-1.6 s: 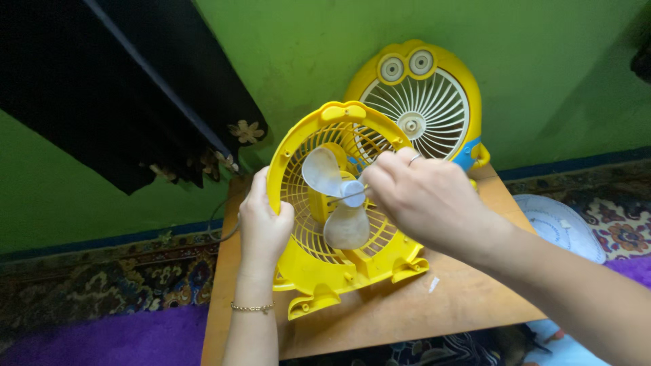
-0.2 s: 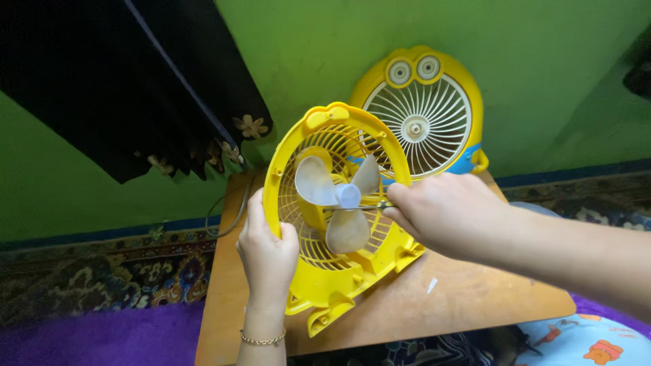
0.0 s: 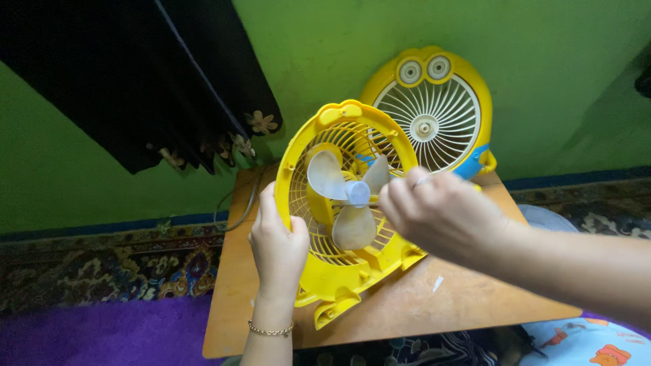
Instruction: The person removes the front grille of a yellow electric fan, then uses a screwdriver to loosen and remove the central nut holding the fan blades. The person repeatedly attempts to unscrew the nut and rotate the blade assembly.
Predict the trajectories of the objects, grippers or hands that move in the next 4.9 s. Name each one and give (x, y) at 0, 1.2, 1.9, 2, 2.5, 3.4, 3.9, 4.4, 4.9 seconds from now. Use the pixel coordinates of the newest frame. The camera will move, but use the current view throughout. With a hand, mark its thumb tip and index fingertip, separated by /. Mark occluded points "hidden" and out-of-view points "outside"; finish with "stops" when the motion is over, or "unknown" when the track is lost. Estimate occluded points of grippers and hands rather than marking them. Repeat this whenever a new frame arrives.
yellow fan body with blades: (348, 205) (336, 206) (340, 204) (344, 205) (329, 212) (347, 210) stops
yellow-handled screwdriver: (380, 205) (357, 206) (369, 202) (378, 198) (489, 190) (464, 232) (451, 253) stops
left hand: (287, 215)/(274, 181) (281, 221)/(264, 190) (290, 224)/(276, 190) (292, 225)/(278, 191) (266, 230)/(249, 205) (282, 221)/(269, 190) (287, 221)/(274, 187) (286, 220)/(273, 190) (280, 219)/(268, 191)
right hand: (411, 210)/(412, 204) (394, 205)/(393, 201) (384, 216)/(397, 213) (384, 204)/(398, 204) (509, 214)/(502, 216) (424, 245)/(428, 230) (355, 225)/(360, 218) (371, 243)/(373, 236) (543, 167)/(542, 169)

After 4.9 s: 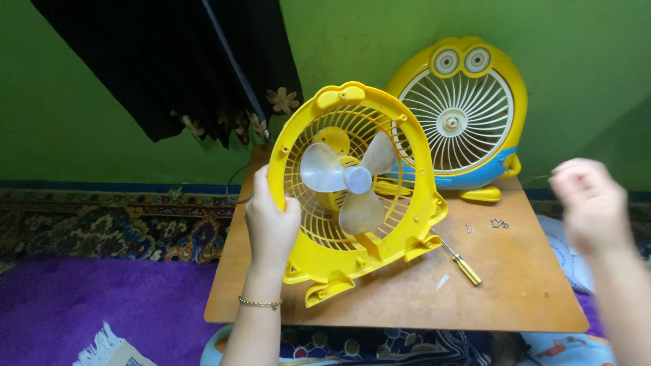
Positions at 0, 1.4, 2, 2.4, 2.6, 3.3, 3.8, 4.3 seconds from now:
yellow-handled screwdriver: (457, 258) (457, 258) (457, 258) (457, 258) (457, 258) (507, 219) (428, 222) (417, 213)
left hand: (285, 195)/(276, 166) (295, 203)/(286, 161) (286, 193)/(276, 163) (284, 194)/(273, 167) (276, 200)/(264, 173) stops
right hand: (561, 179)/(560, 180) outside (429, 195)/(427, 182) (429, 216)/(428, 202) (455, 228)/(458, 209) (521, 235)/(529, 225) (441, 239)/(449, 227) (421, 227)/(430, 216)

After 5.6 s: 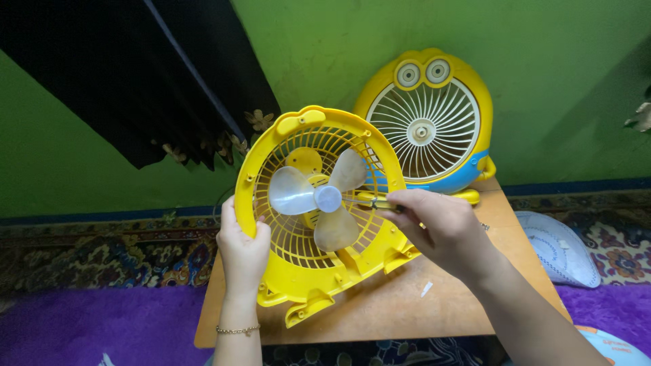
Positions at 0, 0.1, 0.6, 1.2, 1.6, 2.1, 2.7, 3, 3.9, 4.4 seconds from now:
yellow-handled screwdriver: (372, 203) (376, 206) (373, 205) (383, 211) (364, 208) (374, 195) (365, 198) (381, 198) (391, 203) (397, 206)
left hand: (259, 220)/(247, 195) (260, 220)/(249, 194) (260, 219)/(249, 192) (256, 221)/(245, 191) (255, 221)/(244, 192) (258, 220)/(247, 191) (256, 218)/(245, 190) (257, 217)/(246, 189) (269, 216)/(258, 185) (266, 218)/(254, 186)
right hand: (389, 218)/(396, 200) (385, 221)/(403, 207) (388, 213)/(373, 200) (378, 221)/(381, 208) (387, 231)/(367, 217) (362, 222)/(364, 213) (372, 218)/(359, 198) (354, 208)/(387, 199) (368, 203)/(370, 186) (365, 214)/(394, 203)

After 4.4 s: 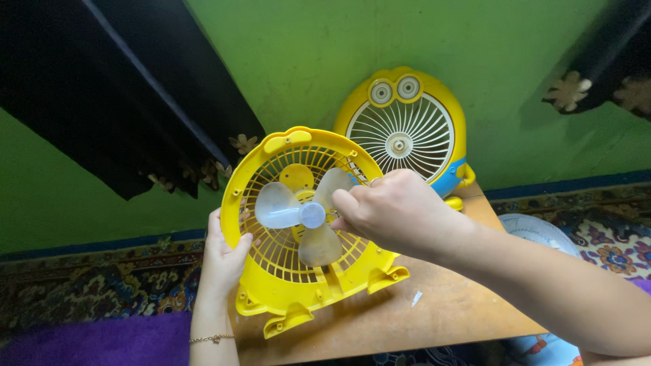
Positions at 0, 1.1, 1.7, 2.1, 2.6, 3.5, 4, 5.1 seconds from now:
yellow fan body with blades: (308, 225) (302, 228) (303, 227) (302, 227) (299, 228) (307, 230) (306, 232) (296, 231)
left hand: (250, 235)/(237, 206) (246, 241)/(231, 212) (246, 241)/(233, 210) (246, 243)/(231, 214) (244, 244)/(229, 216) (250, 244)/(235, 213) (248, 246)/(233, 216) (241, 249)/(224, 221)
right hand: (335, 224)/(361, 212) (342, 231)/(338, 214) (336, 225)/(340, 218) (336, 226)/(353, 215) (325, 227)/(332, 215) (317, 209)/(316, 194) (335, 221)/(318, 217) (342, 227)/(316, 222)

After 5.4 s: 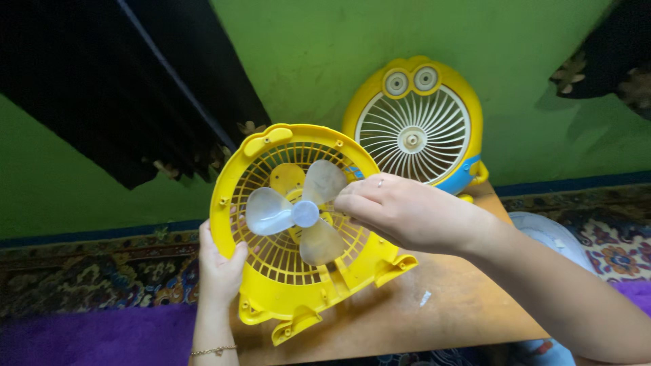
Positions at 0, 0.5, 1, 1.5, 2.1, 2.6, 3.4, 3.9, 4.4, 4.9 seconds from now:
yellow-handled screwdriver: (335, 208) (345, 200) (330, 197) (336, 194) (342, 200) (349, 197) (347, 217) (346, 212) (353, 215) (362, 201)
left hand: (245, 244)/(228, 214) (248, 243)/(231, 215) (241, 245)/(220, 218) (249, 241)/(230, 216) (252, 237)/(234, 211) (255, 237)/(237, 207) (251, 242)/(235, 213) (252, 243)/(234, 214) (251, 243)/(234, 215) (258, 240)/(240, 208)
right hand: (356, 226)/(349, 213) (342, 218)/(374, 205) (346, 204)/(346, 192) (339, 194)/(367, 186) (351, 208)/(365, 199) (353, 200)/(380, 193) (362, 236)/(370, 224) (347, 219)/(370, 215) (385, 220)/(386, 219) (366, 203)/(388, 206)

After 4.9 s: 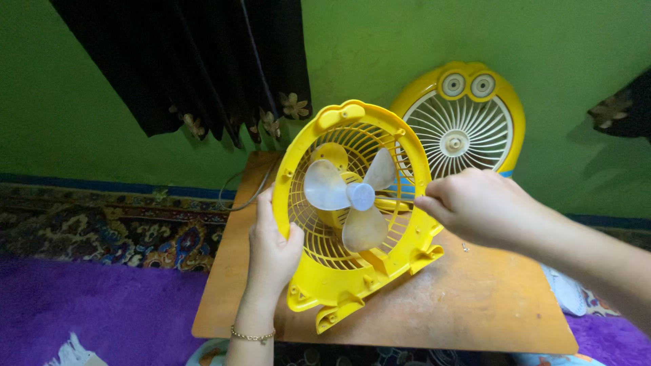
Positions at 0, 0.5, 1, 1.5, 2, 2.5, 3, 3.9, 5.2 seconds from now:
yellow fan body with blades: (352, 208) (348, 210) (341, 211) (352, 210) (347, 211) (368, 217) (370, 215) (369, 219) (321, 267)
yellow-handled screwdriver: (411, 201) (408, 205) (406, 215) (426, 205) (405, 221) (426, 224) (430, 214) (427, 228) (488, 264)
left hand: (293, 222)/(281, 186) (300, 226)/(284, 186) (287, 251)/(273, 198) (296, 245)/(286, 194) (276, 248)/(270, 194) (302, 253)/(306, 199) (306, 249)/(313, 189) (307, 250)/(316, 188) (285, 201)/(308, 177)
right hand: (418, 204)/(437, 211) (445, 210)/(441, 205) (427, 231)/(439, 227) (432, 214)/(442, 204) (426, 236)/(437, 234) (428, 234)/(450, 237) (438, 217)/(449, 230) (431, 243)/(451, 239) (519, 279)/(510, 290)

